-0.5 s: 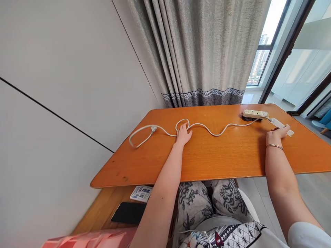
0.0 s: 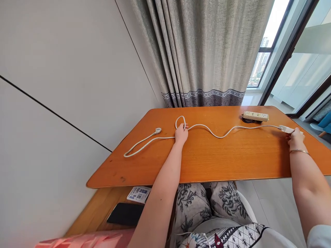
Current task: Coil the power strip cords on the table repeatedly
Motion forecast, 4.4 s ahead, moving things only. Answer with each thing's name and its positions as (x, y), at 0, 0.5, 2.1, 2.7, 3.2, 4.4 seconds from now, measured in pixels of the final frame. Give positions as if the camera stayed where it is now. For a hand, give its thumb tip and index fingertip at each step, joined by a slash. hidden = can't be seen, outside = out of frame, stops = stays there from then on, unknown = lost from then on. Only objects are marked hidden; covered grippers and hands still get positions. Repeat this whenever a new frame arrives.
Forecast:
white power strip with white cord: (290, 130) (292, 132) (296, 132) stops
cream power strip with black cord: (255, 116) (255, 116) (217, 115) (240, 120) (278, 125) (303, 142)
left hand: (185, 129)/(188, 125) (189, 128)/(184, 120) (211, 134)/(214, 126) (198, 124)/(191, 110) (193, 111)/(188, 92) (169, 113)/(173, 128)

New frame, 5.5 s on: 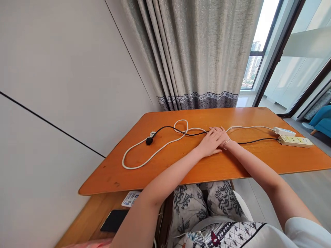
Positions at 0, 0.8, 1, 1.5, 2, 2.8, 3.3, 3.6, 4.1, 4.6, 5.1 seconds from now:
white power strip with white cord: (284, 132) (278, 129) (250, 131) (247, 133) (243, 134) (244, 137) (243, 140) (244, 139) (242, 138) (240, 134) (239, 134)
cream power strip with black cord: (296, 141) (297, 141) (301, 141) (263, 143) (261, 144) (261, 147) (263, 149) (263, 149) (263, 149) (261, 144) (261, 144)
left hand: (221, 150)/(225, 139) (194, 130)/(196, 132) (196, 119)/(196, 123) (195, 127)/(191, 126) unknown
right hand: (210, 141)/(208, 132) (218, 130)/(220, 131) (211, 111)/(217, 113) (244, 43)/(247, 49) (261, 26)/(261, 34) (244, 39)/(249, 52) (235, 49)/(241, 62) (229, 58)/(235, 69) (245, 46)/(246, 61) (275, 17)/(270, 28) (278, 10)/(273, 17)

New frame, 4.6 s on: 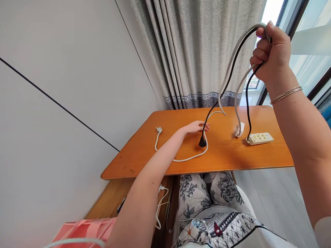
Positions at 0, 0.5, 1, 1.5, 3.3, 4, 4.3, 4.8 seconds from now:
white power strip with white cord: (241, 130) (240, 129) (240, 129) (239, 129) (201, 127) (203, 129) (204, 132) (209, 136)
cream power strip with black cord: (260, 138) (260, 138) (260, 139) (259, 138) (209, 145) (217, 147) (217, 148) (206, 146)
left hand: (208, 130)/(208, 130) (210, 123)/(216, 133) (206, 139)/(209, 134) (215, 130)/(214, 109) (202, 133)/(198, 134) (205, 136)/(203, 138) (205, 135)/(204, 137) (194, 116)/(193, 117)
right hand: (265, 25)/(260, 35) (267, 19)/(262, 26) (273, 21)/(264, 27) (260, 7)/(249, 17) (252, 87)/(262, 81) (268, 40)/(273, 47) (268, 63)/(270, 64) (241, 113)/(245, 112)

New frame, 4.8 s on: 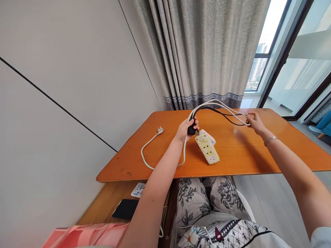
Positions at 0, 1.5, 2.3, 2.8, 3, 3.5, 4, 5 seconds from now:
white power strip with white cord: (210, 138) (210, 114) (210, 118) (216, 122) (212, 117) (209, 118) (216, 124) (211, 126)
cream power strip with black cord: (207, 149) (207, 126) (210, 127) (214, 125) (212, 123) (211, 126) (214, 128) (210, 129)
left hand: (196, 118)/(195, 119) (205, 107)/(214, 110) (207, 107)/(208, 110) (219, 122)/(221, 117) (206, 109)/(211, 108) (194, 103)/(206, 113) (214, 124)/(222, 120) (215, 116)/(215, 118)
right hand: (244, 115)/(248, 115) (207, 121)/(211, 128) (207, 125)/(213, 129) (225, 92)/(223, 102) (217, 101)/(217, 113) (209, 117)/(212, 131) (230, 89)/(226, 98) (224, 103)/(218, 98)

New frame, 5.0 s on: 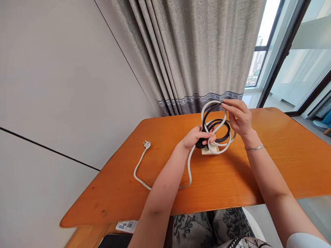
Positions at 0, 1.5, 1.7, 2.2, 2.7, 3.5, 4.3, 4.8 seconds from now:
white power strip with white cord: (212, 146) (203, 140) (208, 144) (208, 144) (209, 144) (208, 143) (210, 138) (209, 142)
left hand: (215, 134)/(215, 132) (203, 129)/(199, 123) (201, 127)/(205, 122) (209, 131)/(208, 128) (211, 133)/(208, 131) (207, 130)/(207, 130) (213, 128)/(208, 130) (212, 124)/(207, 124)
right hand: (227, 111)/(218, 105) (212, 121)/(220, 125) (212, 119)/(216, 123) (211, 121)/(213, 123) (210, 120)/(218, 111) (209, 131)/(208, 115) (211, 118)/(210, 107) (204, 125)/(206, 120)

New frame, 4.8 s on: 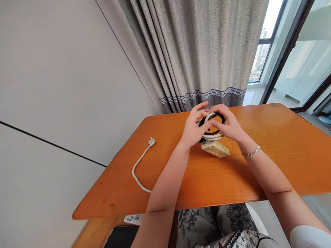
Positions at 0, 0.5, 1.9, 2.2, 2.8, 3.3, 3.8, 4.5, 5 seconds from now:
white power strip with white cord: (212, 138) (219, 138) (223, 151) (225, 151) (221, 140) (254, 128) (222, 146) (216, 145) (233, 142)
cream power strip with black cord: (216, 149) (221, 148) (223, 156) (225, 156) (228, 146) (260, 139) (233, 148) (241, 148) (241, 155)
left hand: (216, 120)/(210, 120) (216, 140)/(217, 109) (202, 129)/(216, 120) (204, 128)/(213, 122) (222, 129)/(223, 115) (211, 146)/(205, 148) (198, 112)/(193, 109) (225, 140)/(222, 114) (240, 166)/(238, 126)
right hand: (207, 121)/(209, 117) (219, 109)/(221, 115) (234, 111)/(223, 120) (240, 113)/(230, 121) (280, 90)/(269, 102) outside/(313, 97) (232, 109)/(214, 105) (241, 91)/(241, 93) (269, 86)/(258, 88)

